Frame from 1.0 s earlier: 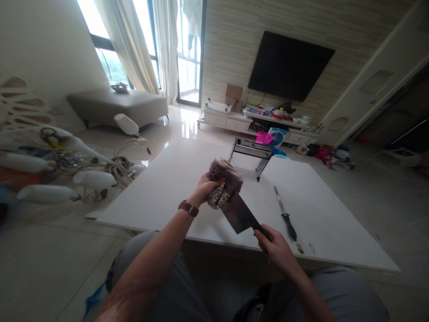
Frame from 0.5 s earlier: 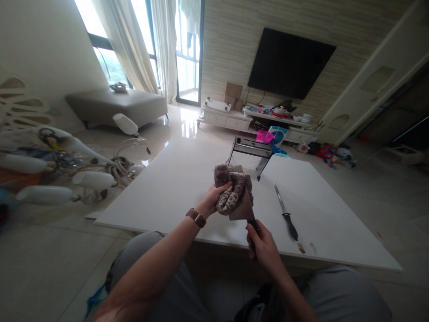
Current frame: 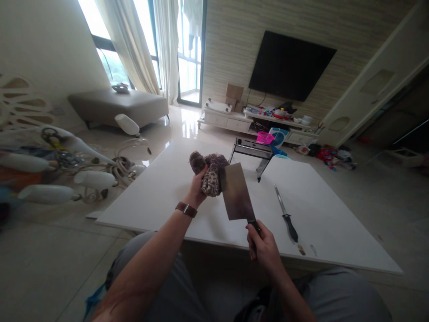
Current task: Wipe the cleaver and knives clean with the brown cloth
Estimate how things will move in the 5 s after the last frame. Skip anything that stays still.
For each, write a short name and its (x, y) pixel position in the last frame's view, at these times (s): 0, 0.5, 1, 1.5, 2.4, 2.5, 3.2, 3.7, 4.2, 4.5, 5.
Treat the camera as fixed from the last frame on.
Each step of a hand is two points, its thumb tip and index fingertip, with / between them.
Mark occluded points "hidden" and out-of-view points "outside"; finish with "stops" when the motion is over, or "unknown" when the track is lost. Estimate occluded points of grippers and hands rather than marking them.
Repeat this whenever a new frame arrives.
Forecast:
steel cleaver with black handle: (239, 200) (245, 202) (240, 196) (246, 175) (250, 175) (250, 175) (246, 204) (236, 216) (259, 182) (222, 162) (231, 202)
fluffy brown cloth: (210, 173) (234, 193) (218, 179) (240, 199) (244, 203) (241, 201) (234, 192) (206, 168) (224, 182) (228, 184) (207, 172)
left hand: (209, 165)/(215, 164) (237, 188)/(233, 184) (220, 172)/(222, 172) (245, 202)/(241, 190) (248, 208)/(243, 191) (245, 207)/(243, 191) (237, 192)/(235, 185) (203, 164)/(207, 162) (210, 175)/(219, 174) (223, 179)/(225, 178) (204, 165)/(204, 162)
right hand: (247, 223)/(249, 233) (241, 217)/(241, 223) (245, 220)/(245, 227) (245, 216)/(245, 222) (249, 215)/(247, 219) (250, 215)/(249, 222) (241, 224)/(243, 232) (249, 245)/(248, 249) (253, 212)/(256, 215) (230, 214)/(234, 213) (232, 230)/(236, 237)

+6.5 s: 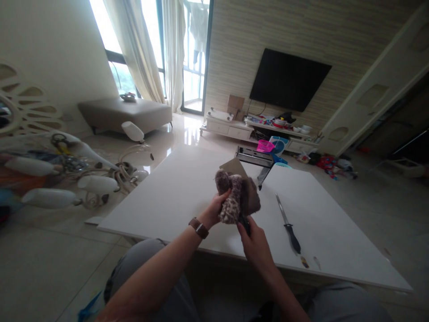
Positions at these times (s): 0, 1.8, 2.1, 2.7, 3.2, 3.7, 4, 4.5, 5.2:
steel cleaver with black handle: (240, 181) (242, 207) (245, 206) (239, 194) (237, 210) (247, 201) (248, 206) (237, 211) (241, 212)
fluffy brown cloth: (235, 195) (218, 185) (211, 177) (232, 199) (220, 186) (230, 195) (236, 201) (216, 183) (229, 195)
left hand: (233, 189)/(236, 187) (223, 184)/(219, 178) (210, 174)/(214, 174) (227, 191)/(233, 191) (222, 181)/(221, 176) unknown
right hand: (239, 223)/(240, 226) (243, 244)/(246, 239) (250, 243)/(252, 236) (247, 218)/(239, 219) (245, 232)/(246, 237) (256, 228)/(254, 232) (245, 226)/(245, 230) (250, 235)/(247, 239) (245, 233)/(244, 236)

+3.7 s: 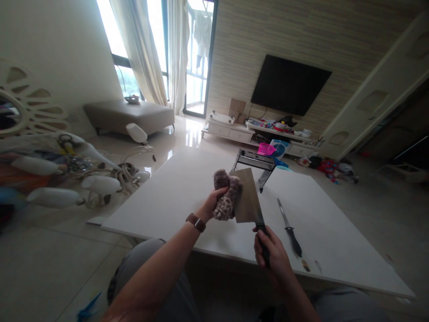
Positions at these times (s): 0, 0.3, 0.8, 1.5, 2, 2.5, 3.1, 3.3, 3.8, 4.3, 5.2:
steel cleaver with black handle: (249, 203) (250, 208) (239, 213) (243, 214) (251, 207) (247, 198) (240, 210) (243, 205) (232, 176) (234, 202) (243, 203)
fluffy brown cloth: (232, 197) (238, 203) (219, 185) (231, 197) (220, 187) (231, 202) (219, 185) (204, 175) (236, 201) (205, 177) (219, 188)
right hand: (257, 230)/(255, 234) (247, 228)/(246, 232) (251, 236)/(249, 241) (247, 234)/(245, 238) (267, 240)/(259, 241) (244, 227)/(245, 224) (241, 240)/(242, 235) (244, 239)/(245, 234) (240, 229)/(240, 221) (238, 237)/(239, 232) (242, 230)/(243, 231)

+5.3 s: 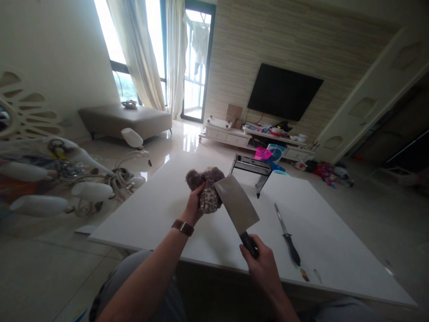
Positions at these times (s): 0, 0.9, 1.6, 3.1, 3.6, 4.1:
steel cleaver with black handle: (239, 210) (290, 222) (293, 184) hidden (280, 160) (269, 156)
fluffy brown cloth: (206, 188) (235, 225) (231, 224) stops
left hand: (208, 183)/(211, 182) (229, 221)/(229, 206) (219, 215)/(221, 202) (225, 225)/(228, 209) stops
right hand: (242, 244)/(243, 245) (287, 261)/(291, 257) (322, 200)/(322, 194) unknown

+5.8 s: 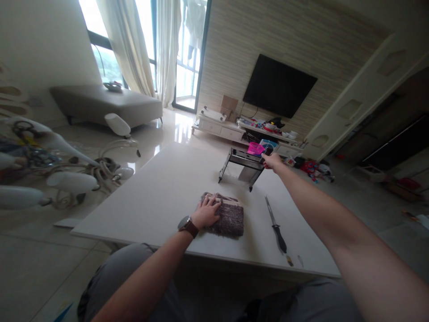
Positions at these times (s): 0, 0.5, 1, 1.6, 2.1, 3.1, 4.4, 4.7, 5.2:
honing steel with black handle: (276, 225) (276, 226) (287, 215) (260, 232) (230, 210) (266, 126) (269, 130) (260, 138) (249, 154)
left hand: (219, 218)/(221, 203) (221, 216)/(222, 203) (223, 214)/(222, 201) (243, 217)/(247, 218) (234, 209)/(235, 212) (271, 121)/(264, 121) (274, 126)/(272, 127) (264, 134)/(262, 134) (253, 152)/(250, 152)
right hand: (261, 154)/(264, 158) (276, 220)/(283, 225) (292, 224)/(293, 227) (263, 198)/(266, 211) (245, 201)/(242, 204) (257, 224)/(253, 216) stops

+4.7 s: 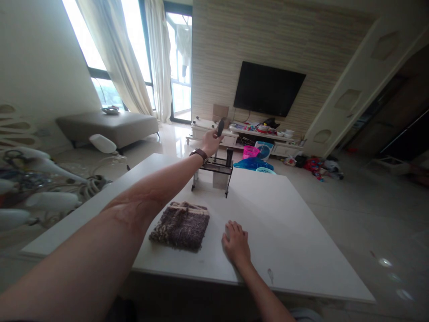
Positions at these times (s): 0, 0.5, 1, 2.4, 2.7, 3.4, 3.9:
fluffy brown cloth: (181, 226) (181, 226) (181, 226) (181, 227) (184, 228) (197, 228) (198, 227)
honing steel with black handle: (218, 141) (215, 159) stops
left hand: (223, 137)/(221, 137) (220, 157)/(217, 157) (216, 158)/(216, 158) (171, 224)/(177, 205) (174, 226)/(180, 209) (184, 226)/(192, 204) (182, 228)/(190, 205)

